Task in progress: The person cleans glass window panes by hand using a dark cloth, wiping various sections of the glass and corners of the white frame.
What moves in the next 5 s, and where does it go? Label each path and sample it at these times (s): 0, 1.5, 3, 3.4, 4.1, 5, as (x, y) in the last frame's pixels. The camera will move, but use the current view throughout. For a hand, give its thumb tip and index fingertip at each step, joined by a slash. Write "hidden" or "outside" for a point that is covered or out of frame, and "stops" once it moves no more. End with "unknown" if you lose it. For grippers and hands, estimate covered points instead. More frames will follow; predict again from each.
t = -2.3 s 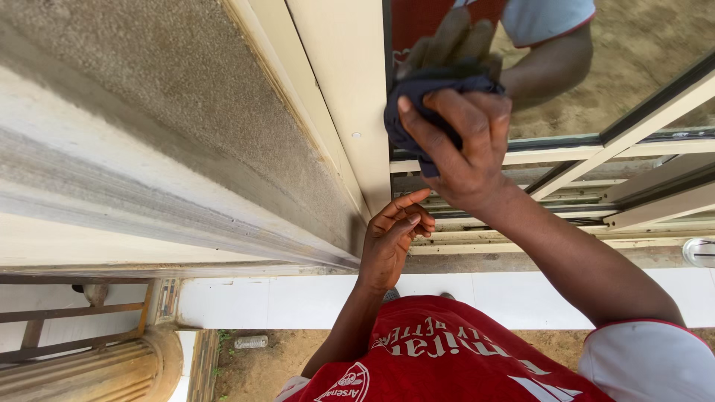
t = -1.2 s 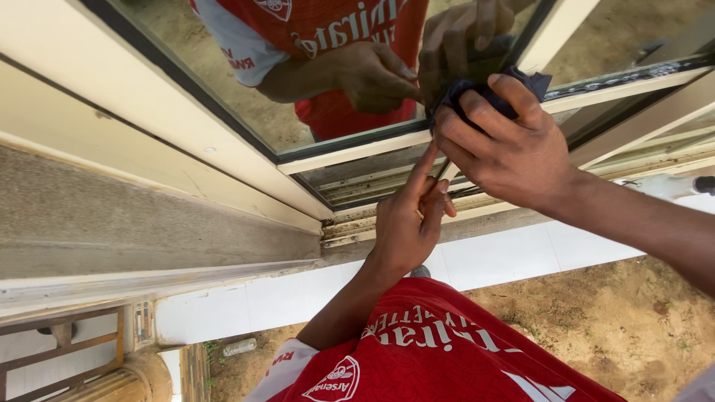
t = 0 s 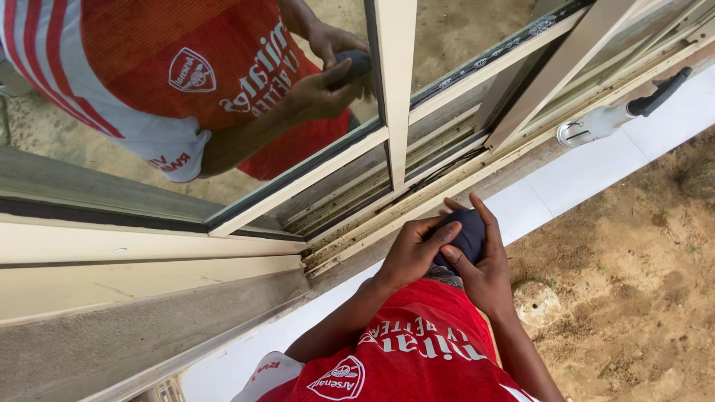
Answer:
dark navy cloth: (466, 234) outside hidden hidden outside hidden
left hand: (453, 228)/(460, 240) (352, 207)/(295, 154) (335, 137)/(311, 111) (315, 164)/(273, 125) (313, 179)/(284, 152) (361, 181)/(347, 155)
right hand: (439, 248)/(465, 197) outside unknown

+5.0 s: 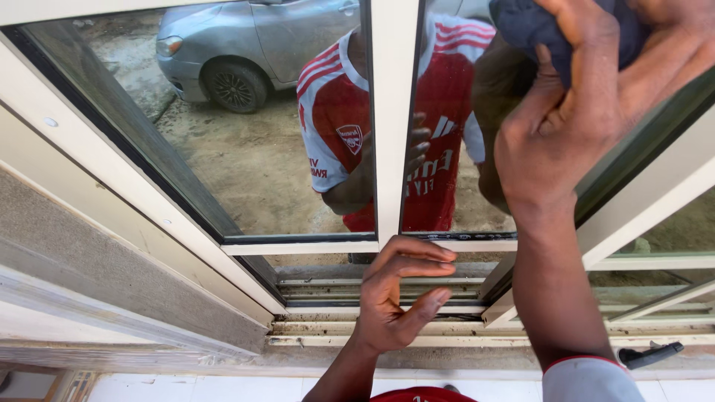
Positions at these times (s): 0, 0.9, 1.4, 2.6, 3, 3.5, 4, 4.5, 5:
dark navy cloth: (564, 33) (488, 64) (667, 41) (698, 48) (706, 58) (694, 77) (682, 82) (658, 129) outside
left hand: (447, 292)/(447, 272) (462, 278)/(466, 265) (431, 272)/(433, 260) (484, 277)/(488, 269) (491, 286)/(494, 277) (455, 291)/(461, 281) (461, 294)/(465, 288) (508, 307)/(514, 298) (481, 290)/(485, 281)
right hand: (537, 75)/(535, 7) (478, 83)/(447, 52) (638, 69)/(677, 9) (669, 75)/(693, 43) (662, 75)/(712, 63) (645, 121)/outside (663, 121)/outside (654, 131)/outside (678, 88)/outside

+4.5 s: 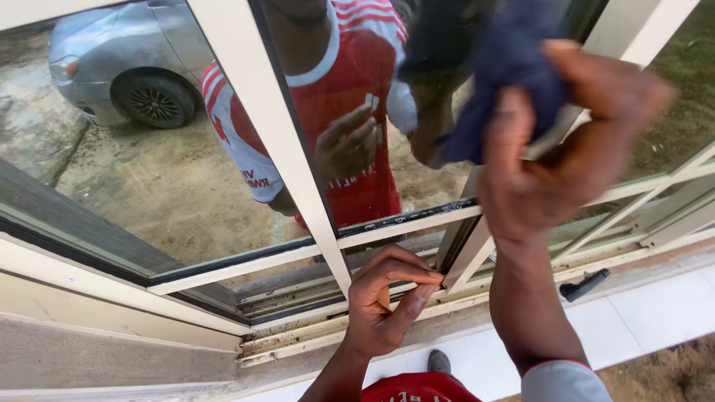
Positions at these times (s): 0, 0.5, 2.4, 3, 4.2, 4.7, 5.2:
dark navy cloth: (514, 78) (573, 27) hidden hidden (310, 123) (441, 85) (461, 121)
left hand: (431, 288)/(435, 277) (402, 276)/(405, 267) (316, 295)/(303, 264) (313, 306)/(304, 285) (317, 294)/(310, 282) (360, 292)/(355, 274) (383, 295)/(382, 278)
right hand: (516, 79)/(564, 41) (539, 24)/outside unknown

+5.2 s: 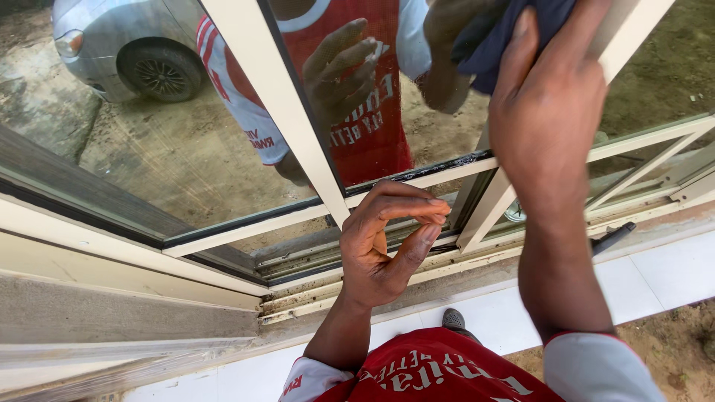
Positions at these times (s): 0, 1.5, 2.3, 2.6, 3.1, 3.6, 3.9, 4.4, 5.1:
dark navy cloth: (514, 39) hidden (348, 45) (323, 46) (378, 7) outside outside (571, 27) (531, 58)
right hand: (534, 29)/(562, 8) (476, 217)/(454, 195) (450, 198)/(436, 189) (453, 194)/(440, 184) (495, 174)/(482, 166) (574, 165)/(559, 154) (579, 165)/(569, 153) (557, 162)/(548, 145) (550, 171)/(538, 162)

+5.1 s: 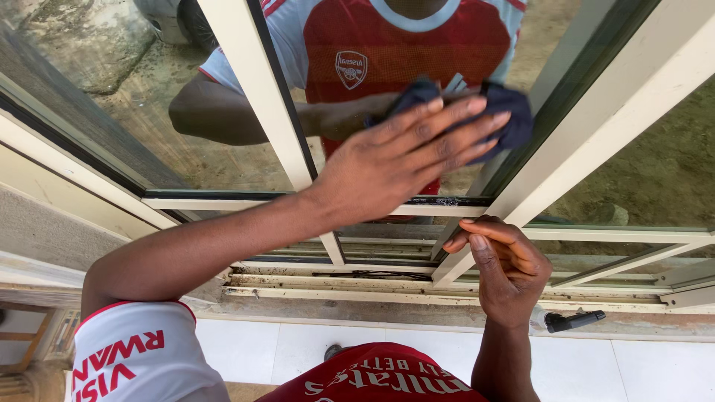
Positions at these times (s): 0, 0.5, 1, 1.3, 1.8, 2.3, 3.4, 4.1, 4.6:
dark navy cloth: (475, 117) (410, 129) (364, 108) (332, 56) (301, 118) (304, 39) (301, 16) (530, 25) (503, 112)
left hand: (438, 145)/(495, 136) (384, 155)/(434, 146) (325, 136)/(377, 126) (281, 108)/(339, 94) (326, 159)/(306, 121) (323, 104)/(298, 52) (369, 52)/outside (539, 111)/(590, 53) (459, 136)/(530, 131)
right hand: (476, 236)/(468, 223) (449, 228)/(441, 215) (412, 225)/(404, 213) (397, 225)/(390, 212) (402, 222)/(396, 211) (408, 220)/(401, 209) (419, 222)/(411, 212) (494, 239)/(488, 228) (494, 242)/(486, 232)

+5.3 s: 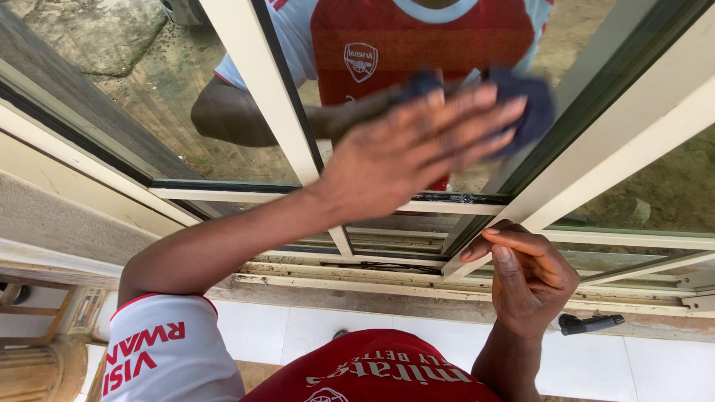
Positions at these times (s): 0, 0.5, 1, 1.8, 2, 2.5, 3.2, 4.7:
dark navy cloth: (497, 112) (439, 155) (386, 66) (355, 101) (349, 114) outside (428, 29) (468, 20)
left hand: (423, 131)/(500, 137) (416, 186)/(457, 174) (354, 132)/(416, 108) (374, 149)/(384, 111) (364, 192)/(363, 140) (269, 207)/(282, 133) (217, 216)/(231, 193) (287, 200)/(287, 181)
right hand: (500, 244)/(492, 233) (485, 234)/(477, 225) (470, 234)/(460, 227) (438, 227)/(431, 208) (372, 223)/(374, 159) (424, 55)/outside (412, 89)/(408, 8) (427, 87)/(444, 54)

